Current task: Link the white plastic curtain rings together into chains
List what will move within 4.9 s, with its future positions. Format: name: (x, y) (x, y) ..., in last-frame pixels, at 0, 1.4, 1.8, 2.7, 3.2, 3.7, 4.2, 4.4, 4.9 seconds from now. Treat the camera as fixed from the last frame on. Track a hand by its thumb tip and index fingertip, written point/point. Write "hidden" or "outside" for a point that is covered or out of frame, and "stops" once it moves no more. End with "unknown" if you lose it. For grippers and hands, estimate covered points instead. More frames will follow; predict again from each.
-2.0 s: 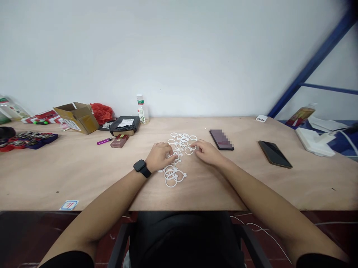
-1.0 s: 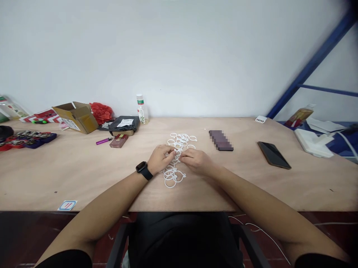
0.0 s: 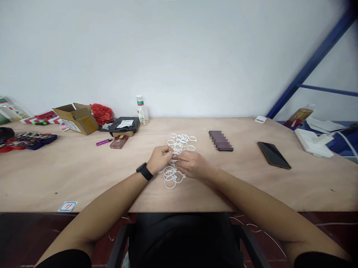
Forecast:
white plastic curtain ring: (191, 148) (182, 152) (177, 156) hidden hidden hidden hidden hidden hidden
white plastic curtain ring: hidden hidden hidden hidden (184, 145) (180, 151) (181, 154) (181, 154) (184, 156)
left hand: (170, 154)/(173, 157) (177, 155)/(179, 151) (180, 158)/(182, 156) (175, 160)/(180, 157) (179, 163)/(181, 161) (180, 156)/(183, 148) (180, 154)/(176, 160) (180, 154)/(177, 159) (183, 159)/(179, 163)
right hand: (177, 166)/(174, 166) (186, 153)/(183, 154) (183, 155)/(181, 158) (184, 153)/(180, 149) (186, 152)/(183, 148) (183, 155)/(182, 156) (185, 155)/(181, 155) (186, 155)/(182, 156) (189, 154)/(182, 155)

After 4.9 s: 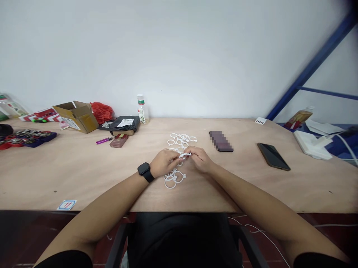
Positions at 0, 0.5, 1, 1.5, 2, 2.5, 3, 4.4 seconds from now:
white plastic curtain ring: hidden hidden (181, 148) (180, 152) (188, 151) (189, 154) (191, 157) (187, 154)
left hand: (183, 159)/(179, 162) (179, 157)/(177, 155) (176, 152)/(178, 145) (178, 153)/(180, 148) (170, 147)/(171, 143) (170, 148)/(173, 147) (164, 148)/(170, 150) (171, 151)/(174, 150)
right hand: (189, 154)/(183, 155) (187, 153)/(182, 151) (187, 149)/(185, 151) (185, 152)/(184, 155) (188, 150)/(185, 149) (192, 152)/(186, 153) (194, 151)/(190, 155) (179, 142)/(176, 142)

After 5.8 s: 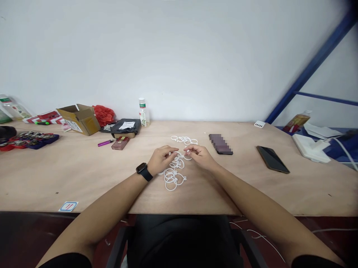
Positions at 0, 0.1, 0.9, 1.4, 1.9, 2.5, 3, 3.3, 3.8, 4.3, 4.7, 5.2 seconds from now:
white plastic curtain ring: (194, 141) (194, 141) (194, 141) (193, 142) (192, 144) (190, 145) (189, 144) (188, 145) (181, 154) (183, 150) hidden hidden
left hand: (177, 153)/(179, 150) (178, 153)/(179, 151) (175, 152)/(176, 149) (172, 153)/(176, 152) (172, 155)/(176, 153) (170, 156)/(177, 156) (169, 155)/(175, 158) (170, 157)/(175, 156) (178, 157)/(182, 152) (171, 154)/(178, 148) (170, 148)/(171, 148) (170, 148)/(173, 145)
right hand: (187, 152)/(184, 150) (188, 152)/(184, 151) (191, 155)/(183, 147) (194, 148)/(189, 142) (194, 148)/(192, 147) (193, 147)/(187, 144) (193, 147)/(187, 144) (192, 147)/(185, 144) (182, 155)/(175, 151) (186, 150)/(183, 147) (188, 148)/(185, 144) (189, 148)/(185, 146)

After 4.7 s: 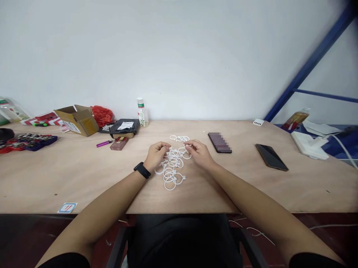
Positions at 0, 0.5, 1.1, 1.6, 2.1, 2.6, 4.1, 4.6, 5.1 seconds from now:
white plastic curtain ring: hidden hidden (186, 138) (186, 138) (185, 139) (182, 144) (190, 148) (189, 149) (186, 147)
left hand: (169, 147)/(170, 147) (169, 148)/(172, 144) (166, 149)/(167, 149) (169, 149)/(171, 147) (164, 149)/(170, 150) (169, 155)/(174, 153) (170, 146)/(171, 144) (165, 150)/(171, 148) (164, 150)/(170, 149)
right hand: (187, 147)/(184, 144) (188, 147)/(184, 145) (196, 147)/(192, 151) (192, 146)/(185, 143) (186, 141)/(185, 140) (184, 147)/(183, 148) (193, 144)/(190, 144) (197, 147)/(193, 148) (189, 146)/(182, 142)

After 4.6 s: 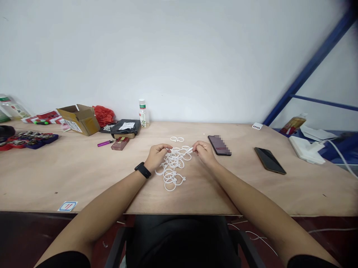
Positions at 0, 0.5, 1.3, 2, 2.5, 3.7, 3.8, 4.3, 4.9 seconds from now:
white plastic curtain ring: (180, 139) (180, 139) (181, 136) (182, 148) (180, 150) (190, 147) (187, 147) hidden hidden
left hand: (166, 151)/(172, 149) (165, 151)/(170, 150) (169, 153)/(177, 150) (175, 155)/(178, 147) (177, 154)/(178, 151) (164, 151)/(169, 153) (163, 151)/(169, 154) (171, 155)/(174, 156) (177, 159)/(176, 151)
right hand: (197, 149)/(193, 150) (189, 147)/(183, 144) (183, 137)/(181, 137) (183, 152)/(181, 153) (181, 154)/(179, 146) (198, 149)/(193, 148) (196, 150)/(191, 144) (183, 154)/(182, 146) (179, 162)/(178, 160)

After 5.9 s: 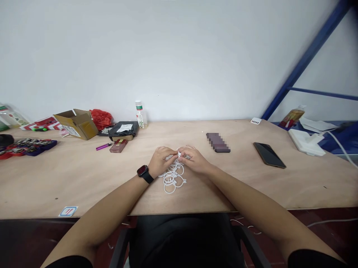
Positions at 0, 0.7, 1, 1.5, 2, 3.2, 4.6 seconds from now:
white plastic curtain ring: hidden hidden hidden (180, 152) (190, 143) (184, 142) (184, 142)
right hand: (178, 158)/(181, 160) (180, 154)/(179, 155) (180, 155)/(179, 156) (178, 155)/(178, 151) (193, 145)/(190, 141) (179, 155)/(178, 153) (188, 152)/(182, 151)

